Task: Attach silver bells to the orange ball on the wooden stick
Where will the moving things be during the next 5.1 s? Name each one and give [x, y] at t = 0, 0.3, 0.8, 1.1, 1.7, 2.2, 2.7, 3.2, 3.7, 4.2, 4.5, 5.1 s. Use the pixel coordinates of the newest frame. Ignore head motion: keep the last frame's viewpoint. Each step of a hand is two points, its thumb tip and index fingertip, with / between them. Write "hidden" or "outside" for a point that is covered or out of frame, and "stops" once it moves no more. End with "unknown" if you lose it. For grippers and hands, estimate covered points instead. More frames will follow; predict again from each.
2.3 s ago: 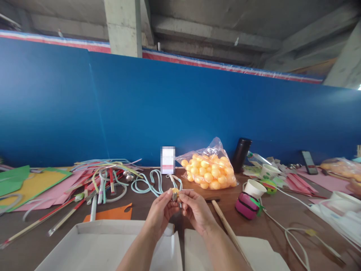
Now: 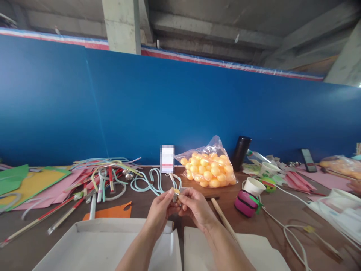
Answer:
orange ball studded with silver pieces: [176, 196] [176, 196] [173, 193] [174, 193] [166, 188] stops
hammer with wooden handle: [225, 220] [225, 220] [226, 223] [227, 225] [190, 201] [186, 203] [186, 206] [188, 203] [184, 208] [188, 204] stops
left hand: [174, 191]/[179, 197] [175, 191]/[180, 196] [170, 188]/[175, 193] [171, 189]/[175, 193] [162, 185]/[166, 187] [160, 185]/[164, 187] [160, 186]/[163, 186] [160, 185]/[164, 185] [159, 185]/[163, 185] [158, 185]/[163, 185] [159, 186]/[163, 184] [160, 187]/[161, 180]
right hand: [179, 194]/[182, 199] [180, 194]/[182, 198] [199, 194]/[200, 194] [232, 236]/[233, 233] [195, 207]/[191, 211] [193, 223]/[187, 206] stops

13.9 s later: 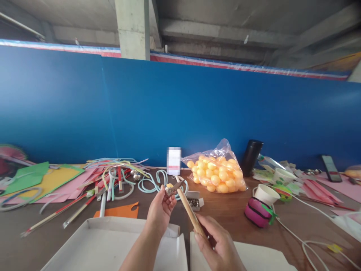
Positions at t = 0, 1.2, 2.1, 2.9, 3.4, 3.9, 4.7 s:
orange ball studded with silver pieces: [169, 189] [174, 191] [176, 192] [176, 193] [176, 193] [173, 191] [176, 193]
hammer with wooden handle: [191, 213] [217, 207] [235, 230] stops
left hand: [164, 188]/[168, 188] [171, 189]/[173, 189] [173, 191]/[174, 188] [173, 191]/[175, 188] [173, 191]/[174, 188] [168, 189]/[173, 187] [173, 193]/[175, 186]
right hand: [198, 233]/[193, 214] [213, 218]/[211, 210] [191, 199]/[190, 200] [194, 196]/[192, 199] [191, 193]/[191, 193] [189, 192]/[189, 195] [186, 196]/[185, 195]

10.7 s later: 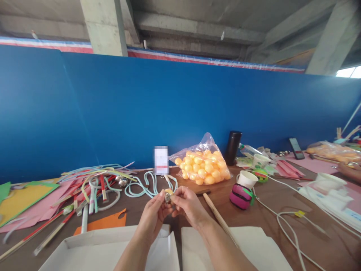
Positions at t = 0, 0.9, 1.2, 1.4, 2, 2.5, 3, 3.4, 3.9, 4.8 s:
orange ball studded with silver pieces: [168, 196] [166, 193] [163, 191] [160, 190] [155, 189] stops
hammer with wooden handle: [218, 217] [221, 221] [211, 207] [192, 201] [178, 202] [178, 203] [176, 206] [175, 206] [176, 207] [178, 204]
left hand: [165, 194]/[171, 193] [161, 192]/[164, 190] [159, 192]/[161, 191] [156, 190]/[159, 188] [151, 190]/[154, 188] stops
right hand: [172, 196]/[175, 198] [228, 231]/[228, 229] [216, 214]/[215, 222] [195, 202]/[192, 210] [187, 216]/[181, 206] [187, 219]/[179, 207] [185, 220]/[177, 209] [184, 220]/[178, 210] [184, 220]/[178, 210] [187, 219]/[181, 206]

